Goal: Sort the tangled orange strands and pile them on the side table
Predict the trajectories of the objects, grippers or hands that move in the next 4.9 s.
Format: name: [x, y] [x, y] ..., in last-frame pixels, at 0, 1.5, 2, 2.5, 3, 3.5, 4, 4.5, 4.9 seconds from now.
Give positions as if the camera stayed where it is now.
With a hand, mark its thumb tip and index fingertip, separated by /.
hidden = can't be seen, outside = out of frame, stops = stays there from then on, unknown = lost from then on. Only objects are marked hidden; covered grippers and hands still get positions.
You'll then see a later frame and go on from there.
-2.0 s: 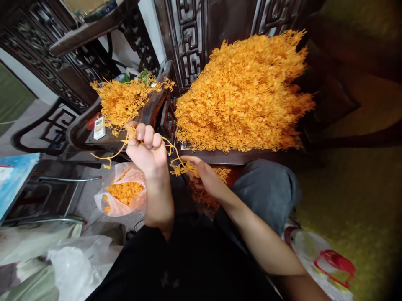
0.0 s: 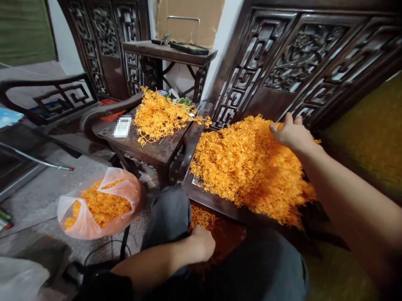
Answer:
orange branching plastic strand: hidden hidden [267, 71] [267, 199] [275, 209] [255, 203] [287, 227] [270, 224] [287, 247]
left hand: [206, 252]/[207, 249] [202, 181]/[205, 178] [183, 118]/[176, 104] [284, 185]/[263, 161] [276, 174]/[250, 173] [274, 152]/[261, 158] [311, 208]/[280, 194] [284, 193]/[266, 188] [292, 216]/[269, 210]

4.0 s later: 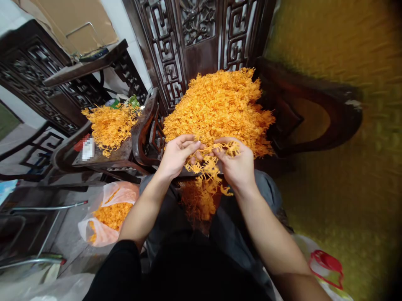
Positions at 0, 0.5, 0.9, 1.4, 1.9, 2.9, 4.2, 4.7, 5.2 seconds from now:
orange branching plastic strand: [206, 163] [198, 167] [202, 177] [190, 183] [196, 187] [178, 160] [190, 157] [194, 163] [152, 167]
handful of small orange sprigs: hidden hidden hidden hidden [243, 121] hidden hidden hidden [306, 154]
left hand: [206, 141]/[198, 142] [191, 140]/[187, 143] [202, 153]/[196, 157] [190, 162]/[185, 166] [192, 161]/[189, 166] [175, 146]/[170, 146] [173, 135]/[173, 142] [151, 146]/[147, 147] [123, 152]/[121, 156]
right hand: [210, 148]/[212, 143] [206, 156]/[213, 144] [196, 164]/[196, 126] [230, 134]/[232, 132] [236, 116]/[221, 126] [200, 155]/[197, 138] [189, 168]/[188, 151] [251, 142]/[248, 149] [311, 146]/[296, 152]

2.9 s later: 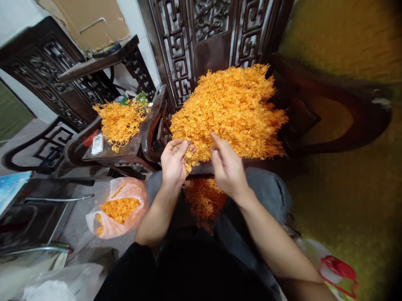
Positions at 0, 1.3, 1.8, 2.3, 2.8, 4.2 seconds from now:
orange branching plastic strand: [190, 156] [202, 152] [207, 159] [162, 161] [192, 176] [203, 168]
left hand: [187, 141]/[181, 141] [186, 130]/[186, 137] [163, 140]/[160, 141] [135, 145]/[133, 149] [152, 135]/[153, 136] [202, 164]/[196, 152]
right hand: [213, 151]/[211, 133] [202, 163]/[201, 146] [269, 139]/[265, 146] [335, 145]/[317, 151] [246, 158]/[235, 155] [201, 150]/[204, 156]

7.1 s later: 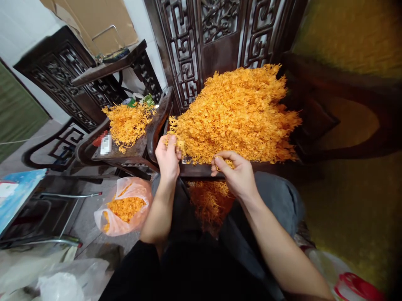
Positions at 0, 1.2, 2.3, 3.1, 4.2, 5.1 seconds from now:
orange branching plastic strand: [192, 146] [202, 160] [188, 153] [224, 166] [190, 179] [191, 185]
handful of small orange sprigs: [227, 165] [227, 138] hidden hidden [225, 180] hidden
left hand: [173, 134]/[171, 141] [200, 147]/[185, 154] [165, 139]/[167, 151] [216, 238]/[217, 219] [188, 142]/[185, 145] [205, 162]/[202, 168]
right hand: [214, 158]/[213, 155] [222, 124]/[218, 130] unknown

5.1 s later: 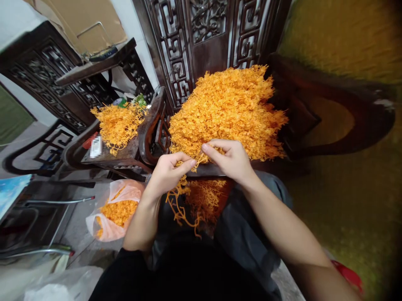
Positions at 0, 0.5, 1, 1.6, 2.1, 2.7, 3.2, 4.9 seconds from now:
orange branching plastic strand: [183, 186] [180, 186] [173, 191] [203, 179] [200, 172] [211, 179] [190, 175] [196, 196]
handful of small orange sprigs: hidden hidden [233, 141] [205, 163] [210, 163] [217, 163] [269, 182] hidden
left hand: [197, 162]/[194, 168] [193, 160]/[190, 167] [185, 158]/[184, 164] [186, 156]/[182, 152] [178, 154]/[174, 152] [207, 157]/[206, 159] [201, 172]/[201, 171] [164, 211]/[166, 213]
right hand: [204, 142]/[206, 152] [204, 151]/[196, 143] [224, 130]/[227, 136] [188, 165]/[191, 165] [213, 143]/[212, 142] [202, 161]/[202, 161] [243, 173]/[238, 166] [212, 191]/[203, 190]

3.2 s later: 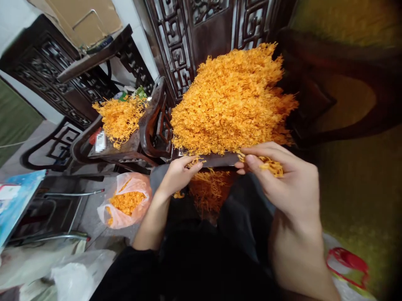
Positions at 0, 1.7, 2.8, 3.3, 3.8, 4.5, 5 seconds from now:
orange branching plastic strand: [192, 165] [197, 185] [191, 163] [188, 156] [171, 167] [190, 158] [193, 162]
handful of small orange sprigs: [271, 167] hidden [204, 186] [198, 165] [251, 177] [210, 166] [211, 167]
left hand: [202, 162]/[202, 161] [164, 197]/[166, 199] [176, 147]/[182, 146] [189, 152]/[193, 148] [173, 149]/[178, 151] [191, 161]/[196, 157] [194, 160]/[198, 159]
right hand: [244, 159]/[239, 152] [213, 179]/[204, 178] [196, 177]/[197, 181] [186, 167]/[189, 148] [223, 168]/[225, 169] [193, 167]/[198, 156] [193, 170]/[200, 157]

